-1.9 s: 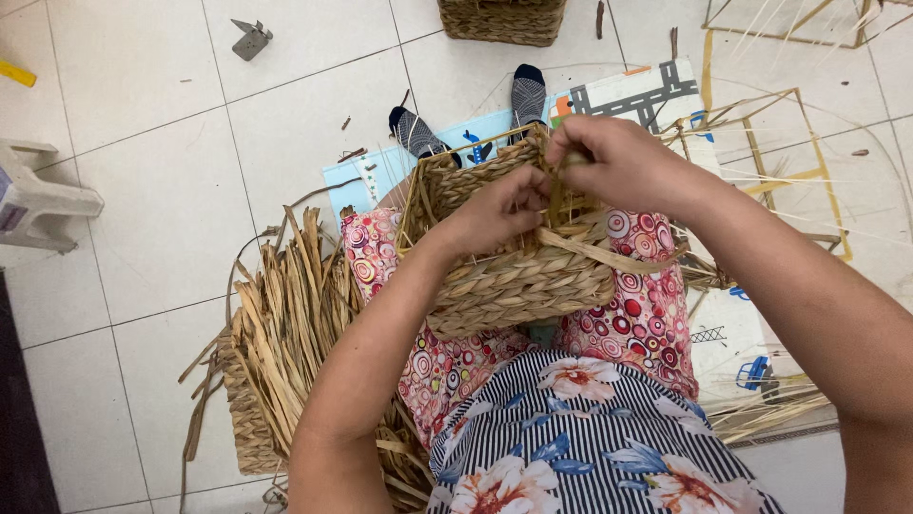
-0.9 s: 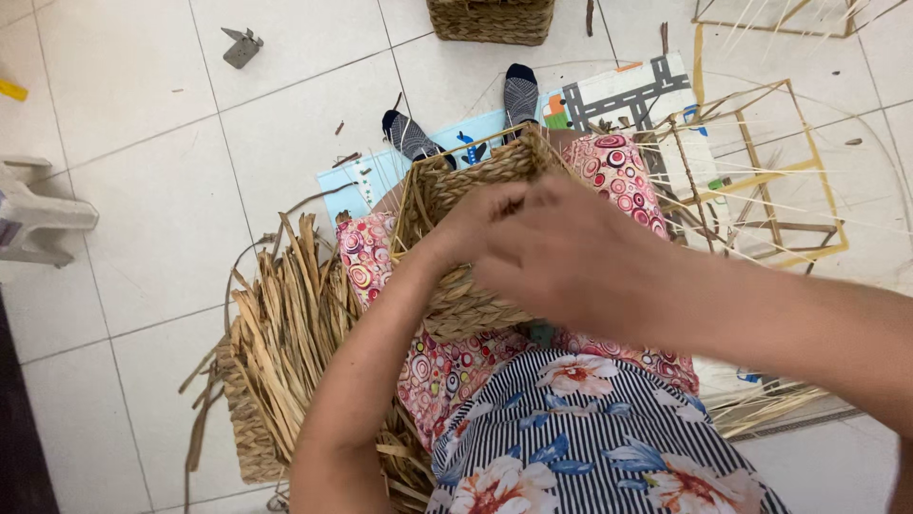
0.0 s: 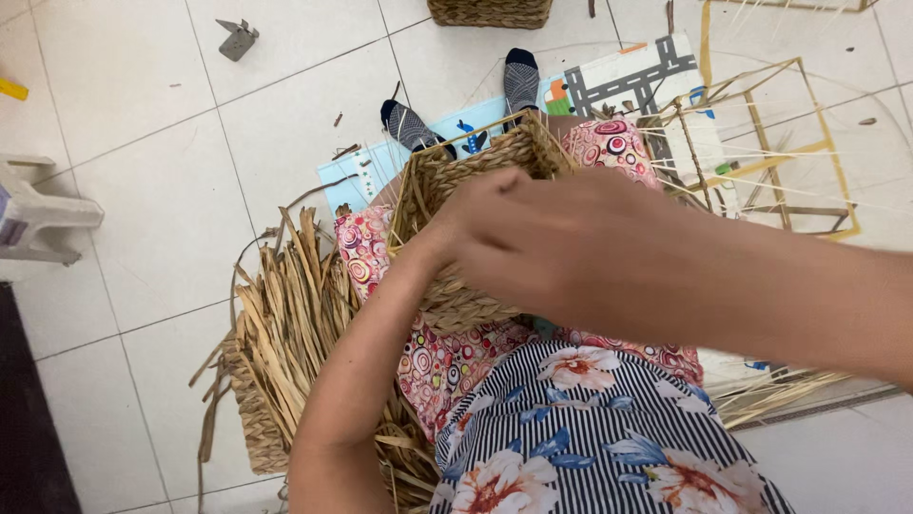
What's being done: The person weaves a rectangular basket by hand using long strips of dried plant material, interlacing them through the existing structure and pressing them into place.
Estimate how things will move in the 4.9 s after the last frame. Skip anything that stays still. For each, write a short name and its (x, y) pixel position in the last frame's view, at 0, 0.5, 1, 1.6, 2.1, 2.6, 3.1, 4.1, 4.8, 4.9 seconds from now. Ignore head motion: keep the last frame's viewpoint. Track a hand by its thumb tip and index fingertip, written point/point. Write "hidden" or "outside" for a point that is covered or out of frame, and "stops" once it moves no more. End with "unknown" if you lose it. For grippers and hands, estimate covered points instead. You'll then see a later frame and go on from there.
rectangular woven basket: (478, 214) (500, 223) (502, 220) (500, 216) (493, 217) (491, 209) (488, 214) (486, 223) (498, 213) (499, 209)
dried plant weaving strip: (592, 190) (644, 203) (637, 199) (629, 194) (629, 190) hidden hidden (598, 179) (591, 183) (583, 189)
dried plant weaving strip: (605, 243) (603, 242) (631, 244) (665, 246) (662, 227) (583, 256) (608, 236) (664, 193) (589, 225) (595, 223)
left hand: (518, 211)/(522, 208) (532, 229)/(527, 216) (538, 225)/(536, 210) (532, 225)/(538, 211) (537, 219)/(548, 199) (540, 213)/(537, 204) (547, 238)/(552, 209) (532, 221)/(534, 217) (542, 214)/(555, 195) (542, 216)/(550, 202)
right hand: (524, 269)/(510, 256) (672, 230)/(672, 208) (598, 208)/(594, 195) (557, 261)/(558, 250) (562, 249)/(559, 240) (583, 216)/(580, 203) (569, 262)/(581, 227) (545, 227)/(537, 211) (605, 199)/(602, 171) (593, 199)/(591, 161)

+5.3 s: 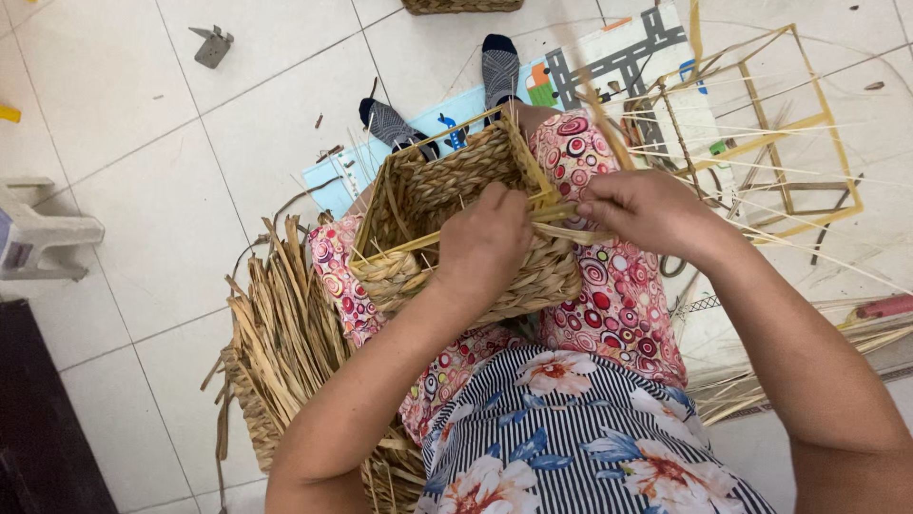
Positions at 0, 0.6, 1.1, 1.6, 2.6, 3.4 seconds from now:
dried plant weaving strip: (592, 203) (628, 191) (618, 173) (614, 208) (625, 201) (488, 196)
dried plant weaving strip: (573, 234) (571, 223) (659, 174) (564, 262) (655, 266) (556, 255)
left hand: (526, 223)/(520, 212) (527, 218)/(530, 205) (529, 214)/(539, 200) (524, 207)/(534, 182) (526, 215)/(514, 212) (447, 187)/(451, 175)
right hand: (583, 213)/(597, 218) (577, 263)/(580, 253) (571, 238)/(574, 211) (561, 230)/(558, 216) (535, 241)/(533, 231) (552, 229)/(549, 224)

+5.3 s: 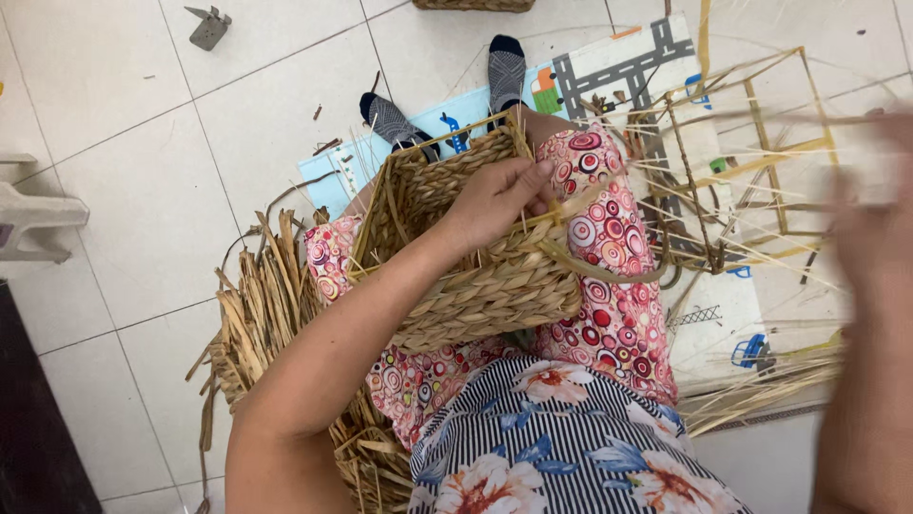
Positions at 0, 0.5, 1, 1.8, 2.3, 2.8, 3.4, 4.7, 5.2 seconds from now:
rectangular woven basket: (465, 236) (471, 241) (475, 236) (472, 258) (521, 257) (506, 236) (511, 237) (510, 225) (517, 220)
dried plant weaving strip: (599, 186) (595, 228) (624, 219) (598, 276) (542, 287) (533, 267) (483, 194) (542, 225) (482, 246)
dried plant weaving strip: (599, 273) (599, 273) (599, 273) (578, 324) (473, 371) (505, 349) (430, 334) (601, 281) (579, 244)
left hand: (544, 171)/(542, 201) (579, 217)/(577, 216) (577, 205)/(577, 204) (467, 315)/(484, 298) (390, 296)/(389, 287) (388, 268)/(385, 259) (382, 260)/(380, 252) (414, 247)/(407, 246) (402, 261)/(405, 246)
right hand: (799, 204)/(830, 156) (608, 240)/(618, 235) (659, 227)/(655, 198) (627, 104)/(625, 88) (669, 135)/(653, 121) (605, 181)/(652, 124) (415, 299)/(404, 272) (435, 275)/(421, 264) (425, 250)/(418, 222)

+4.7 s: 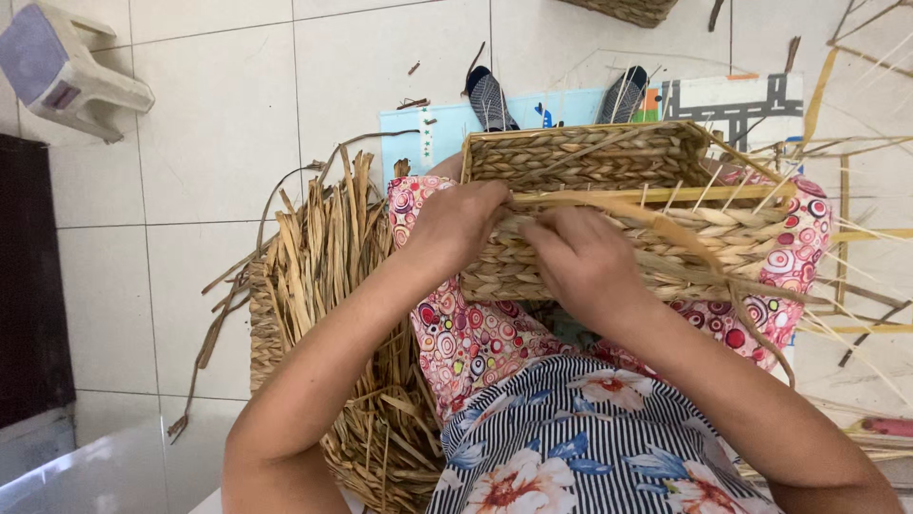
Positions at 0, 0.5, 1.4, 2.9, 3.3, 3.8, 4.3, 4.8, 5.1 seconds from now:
dried plant weaving strip: (656, 226) (576, 232) (574, 258) (586, 259) (611, 249) (642, 235) (563, 246) (612, 262) (637, 243)
dried plant weaving strip: (742, 286) (691, 254) (751, 297) (791, 297) (762, 291) (727, 284) (751, 257) (789, 296) (787, 285)
left hand: (504, 215)/(494, 212) (494, 223)/(503, 209) (515, 228)/(523, 215) (532, 216)/(544, 195) (545, 224)/(543, 215) (537, 227)/(537, 214) (541, 219)/(545, 207) (554, 211)/(560, 199) (561, 219)/(564, 211)
right hand: (537, 243)/(528, 227) (515, 221)/(515, 192) (605, 237)/(607, 219) (615, 231)/(617, 228) (595, 221)/(595, 211) (556, 235)/(556, 223) (584, 241)/(586, 226) (644, 231)/(651, 227) (614, 247)/(621, 239)

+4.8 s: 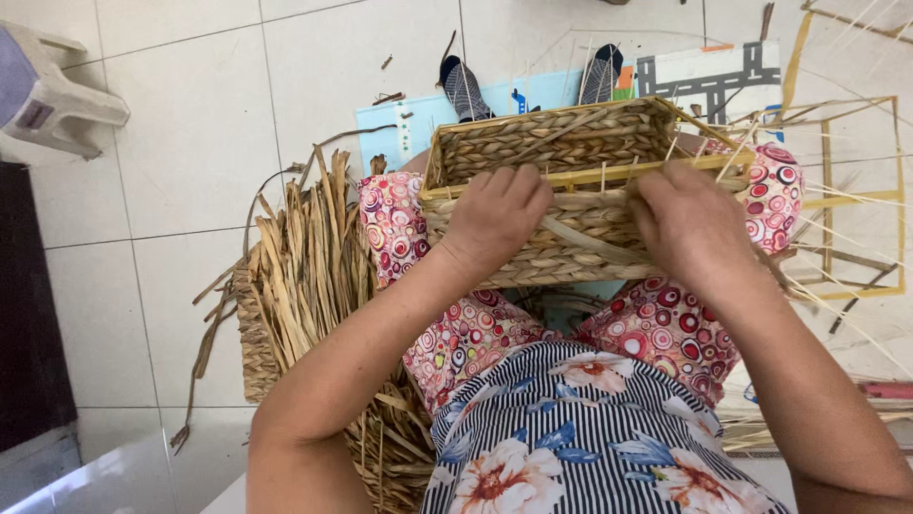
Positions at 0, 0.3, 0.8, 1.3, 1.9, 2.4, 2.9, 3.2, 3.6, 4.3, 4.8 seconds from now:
rectangular woven basket: (582, 196) (584, 195) (584, 193) (580, 196) (583, 196) (583, 197) (582, 207) (587, 213) (584, 213) (588, 207) (573, 212)
dried plant weaving strip: (592, 244) (616, 222) (656, 185) (734, 190) hidden hidden (634, 272) (607, 282) (655, 318) (546, 263) (467, 173)
dried plant weaving strip: (770, 264) (767, 253) (762, 235) (783, 237) hidden hidden (562, 250) (714, 302) (725, 287) (725, 287) (585, 265)
left hand: (530, 197)/(534, 184) (538, 204)/(541, 195) (530, 213)/(536, 199) (533, 207)/(542, 196) (549, 188)/(560, 172) (553, 195)/(561, 188) (569, 197)/(568, 179) (561, 199)/(560, 210) (539, 211)/(564, 212) (531, 184)/(533, 179) (439, 105)/(430, 111)
right hand: (622, 209)/(629, 204) (592, 228)/(598, 219) (570, 197)/(560, 162) (603, 198)/(608, 185) (608, 228)/(615, 217) (587, 228)/(594, 219) (580, 244)/(594, 226) (568, 239)/(572, 218) (557, 237)/(563, 226) (557, 254)/(566, 227) (604, 277)/(608, 256)

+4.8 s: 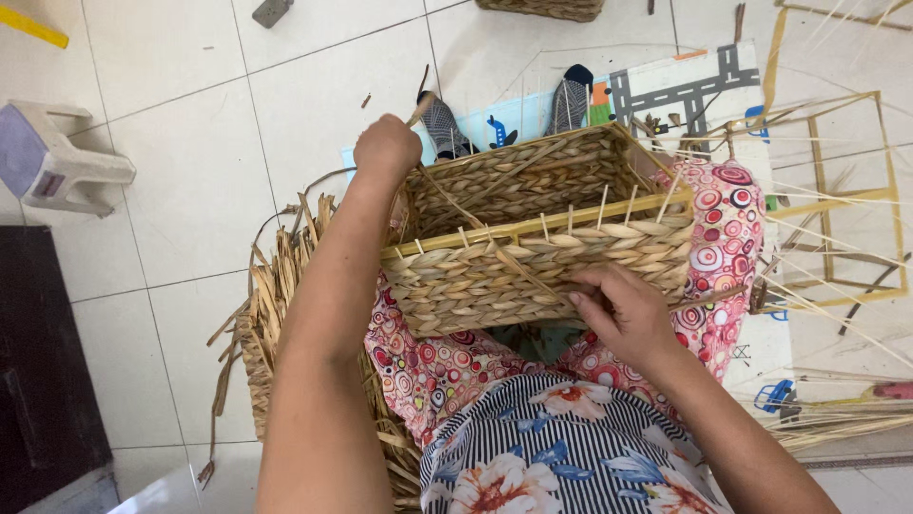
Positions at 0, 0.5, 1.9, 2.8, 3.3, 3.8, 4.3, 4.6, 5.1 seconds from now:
rectangular woven basket: (539, 233) (538, 225) (529, 230) (527, 219) (523, 225) stops
dried plant weaving strip: (445, 196) hidden (615, 348) (659, 154) (748, 212) hidden hidden hidden hidden
dried plant weaving strip: (549, 288) (556, 287) (667, 322) (693, 236) (678, 250) hidden hidden hidden hidden
left hand: (410, 133)/(403, 138) (559, 198)/(557, 193) (612, 469)/(658, 477) (538, 210)/(538, 201) (532, 220)/(533, 206) (544, 218)/(540, 209) (314, 318)/(312, 321) (341, 324)/(332, 328) (333, 321)/(329, 326)
right hand: (576, 295)/(578, 274) (580, 295)/(581, 280) (553, 272)/(546, 259) (577, 236)/(571, 235) (550, 260)/(550, 252) (611, 218)/(625, 215) (598, 232)/(617, 224) (564, 258)/(576, 248) (568, 270)/(579, 259)

